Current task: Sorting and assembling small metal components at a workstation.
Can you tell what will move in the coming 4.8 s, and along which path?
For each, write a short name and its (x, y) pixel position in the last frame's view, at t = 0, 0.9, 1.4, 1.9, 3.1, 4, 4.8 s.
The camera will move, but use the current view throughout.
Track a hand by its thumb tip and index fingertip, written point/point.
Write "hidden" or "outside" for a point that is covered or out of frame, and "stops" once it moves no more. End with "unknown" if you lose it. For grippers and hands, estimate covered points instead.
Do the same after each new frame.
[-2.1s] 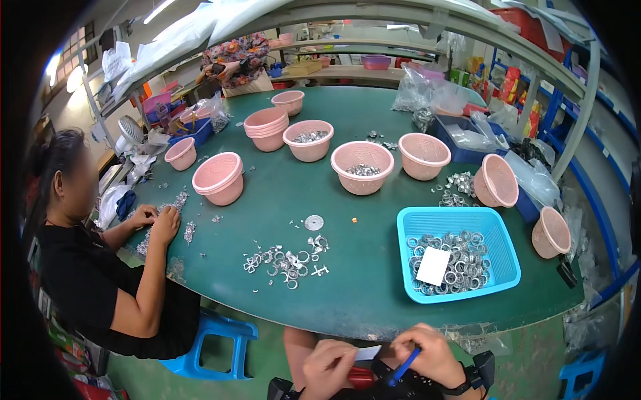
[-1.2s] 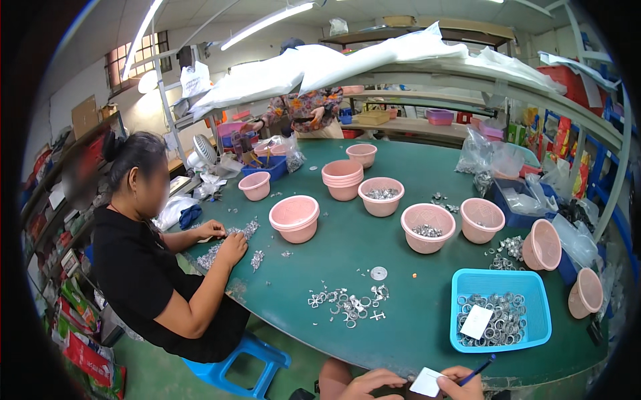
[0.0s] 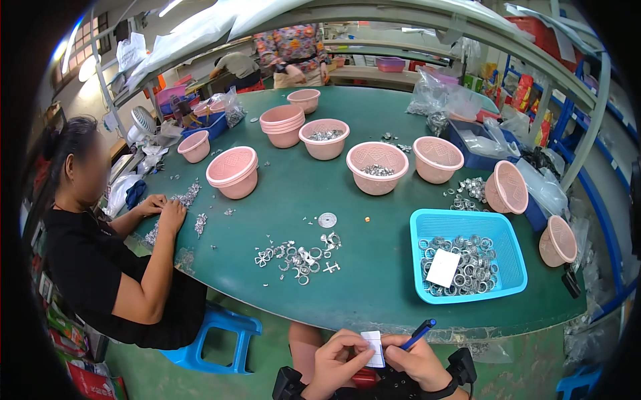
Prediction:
blue pen: (417, 335) (418, 333) (376, 299) (374, 301) (409, 321) (548, 277) (570, 266)
folded white paper slips: (373, 349) (379, 336) (365, 323) (368, 324) (395, 339) (531, 292) hidden
blue basket of metal rings: (467, 255) (467, 255) (467, 255) (467, 255) (467, 255) (472, 257) (502, 263)
left hand: (371, 353)/(367, 343) (366, 343)/(366, 340) (351, 329)/(357, 315) (354, 332)/(359, 314) (353, 346)/(364, 326) (424, 287)/(419, 256) (470, 287)/(466, 276)
right hand: (384, 348)/(371, 345) (385, 336)/(383, 331) (377, 313)/(386, 318) (379, 312)/(391, 320) (399, 336)/(406, 342) (534, 290)/(540, 287) (553, 279)/(550, 281)

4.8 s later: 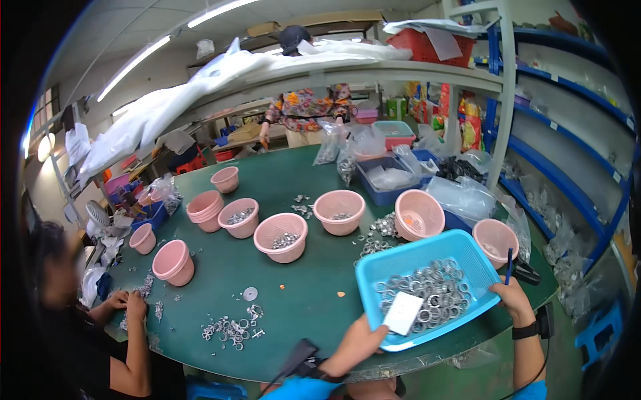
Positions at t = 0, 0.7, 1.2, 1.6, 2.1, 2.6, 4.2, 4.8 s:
blue pen: (509, 267) (514, 275) (511, 282) (480, 315) (504, 313) (567, 356) (518, 323) (498, 341)
blue basket of metal rings: (429, 290) (443, 296) (442, 296) (445, 293) (446, 305) (522, 330) (509, 291) (506, 287)
left hand: (385, 327)/(383, 316) (419, 336)/(410, 328) (374, 328)/(374, 324) (284, 275)/(283, 276) (324, 316)/(328, 312) (383, 349)/(389, 344) (432, 328)/(438, 318) (288, 261)/(288, 261)
right hand: (491, 287)/(490, 289) (495, 291)/(497, 290) (497, 290)/(492, 296) (461, 321)/(458, 328) (481, 328)/(479, 322) (541, 368)/(537, 362) (502, 325)/(496, 334) (486, 345)/(472, 360)

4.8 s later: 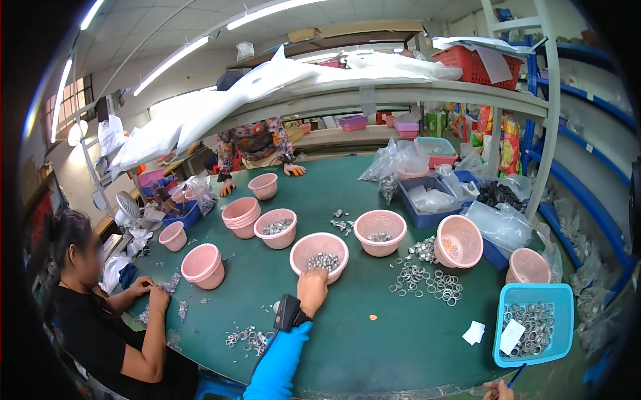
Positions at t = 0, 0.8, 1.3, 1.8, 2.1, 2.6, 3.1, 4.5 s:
blue pen: (516, 376) (394, 349) (399, 369) (398, 371) (396, 372) (390, 374) (395, 373) (400, 375)
pink round basket: (319, 258) (353, 350) (358, 360) (359, 361) (357, 361) (355, 359) (356, 361) (356, 366)
pile of small silver metal caps: (322, 263) (352, 354) (355, 355) (356, 355) (356, 354) (363, 354) (357, 351) (356, 356)
left hand: (324, 278)/(324, 278) (323, 396)/(325, 386) (327, 393)/(313, 377) unknown
right hand: (504, 379)/(488, 392) (381, 364)/(379, 365) (386, 379)/(385, 370) (385, 382)/(386, 370) (383, 382)/(385, 369) (380, 382)/(385, 367) (382, 383)/(386, 368) (385, 385)/(384, 376)

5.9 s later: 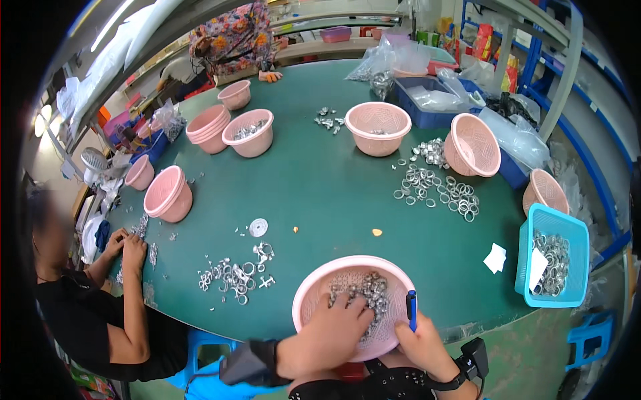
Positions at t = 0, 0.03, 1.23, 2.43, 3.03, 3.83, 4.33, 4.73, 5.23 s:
pile of small silver metal caps: (363, 298) (363, 297) (364, 303) (370, 305) (357, 304) (361, 302) (360, 302) (354, 311) (354, 311)
left hand: (354, 334)/(364, 315) (355, 337)/(364, 319) (341, 312)/(338, 291) (367, 306)/(370, 296) (330, 356)/(340, 334) (336, 345)/(352, 323) (340, 346)/(349, 331) (321, 356)/(327, 341) (316, 355)/(329, 340)

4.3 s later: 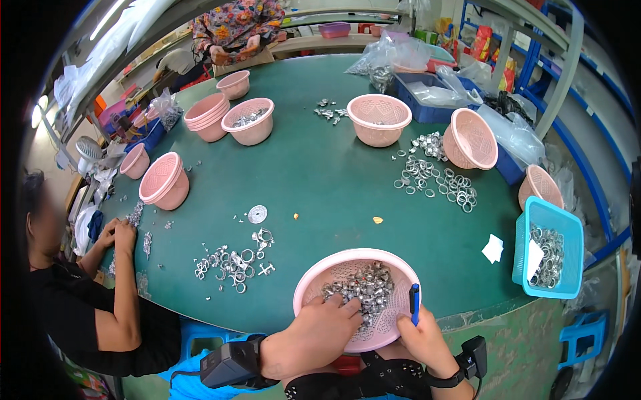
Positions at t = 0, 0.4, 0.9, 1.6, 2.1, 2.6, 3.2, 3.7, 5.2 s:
blue pen: (415, 304) (412, 310) (416, 307) (412, 309) (412, 312) (420, 301) (389, 216) (384, 222) (371, 166)
pink round basket: (357, 300) (356, 301) (355, 300) (354, 300) (355, 302) (359, 299) (356, 204) (356, 200) (331, 154)
pile of small silver metal caps: (363, 291) (357, 300) (357, 300) (360, 299) (362, 299) (358, 297) (365, 212) (361, 223) (377, 247)
left hand: (343, 336)/(352, 321) (324, 346)/(330, 331) (320, 345)/(332, 330) (326, 327)/(337, 306) (325, 333)/(344, 312) (300, 336)/(293, 312) (314, 223)/(318, 216) (327, 219)/(322, 205) (326, 267)/(329, 255)
right hand: (400, 318)/(393, 308) (398, 320)/(395, 301) (399, 320)/(395, 309) (397, 321)/(396, 299) (397, 324)/(396, 300) (400, 315)/(394, 313) (390, 230)/(405, 195) (395, 231)/(408, 188) (361, 157)/(351, 173)

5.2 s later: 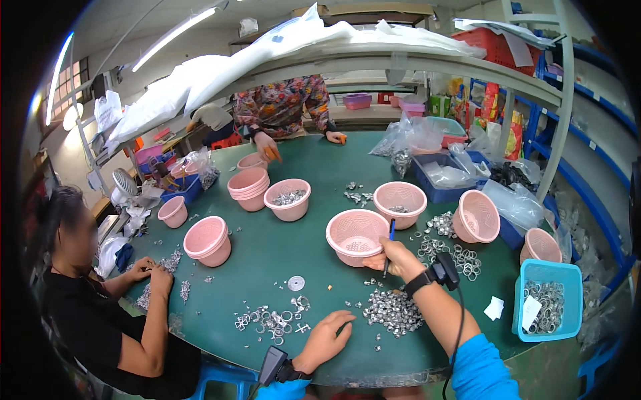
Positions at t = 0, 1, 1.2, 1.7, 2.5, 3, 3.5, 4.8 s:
blue pen: (389, 246) (455, 311) stops
small silver metal cap: hidden hidden hidden (404, 357) (394, 385) (400, 377) (403, 382) (403, 392)
left hand: (350, 327)/(353, 317) (375, 349)/(383, 333) (362, 356)/(373, 342) (373, 357)/(371, 350) (380, 389)/(384, 380) (376, 381)/(386, 381) (368, 385)/(377, 378) (385, 399)/(386, 390)
right hand: (381, 239)/(372, 251) (408, 343)/(401, 330) (419, 351)/(414, 340) (405, 363)/(409, 353) (391, 391)/(393, 379) (408, 377)/(392, 373) (410, 380)/(398, 377) (402, 398)/(401, 384)

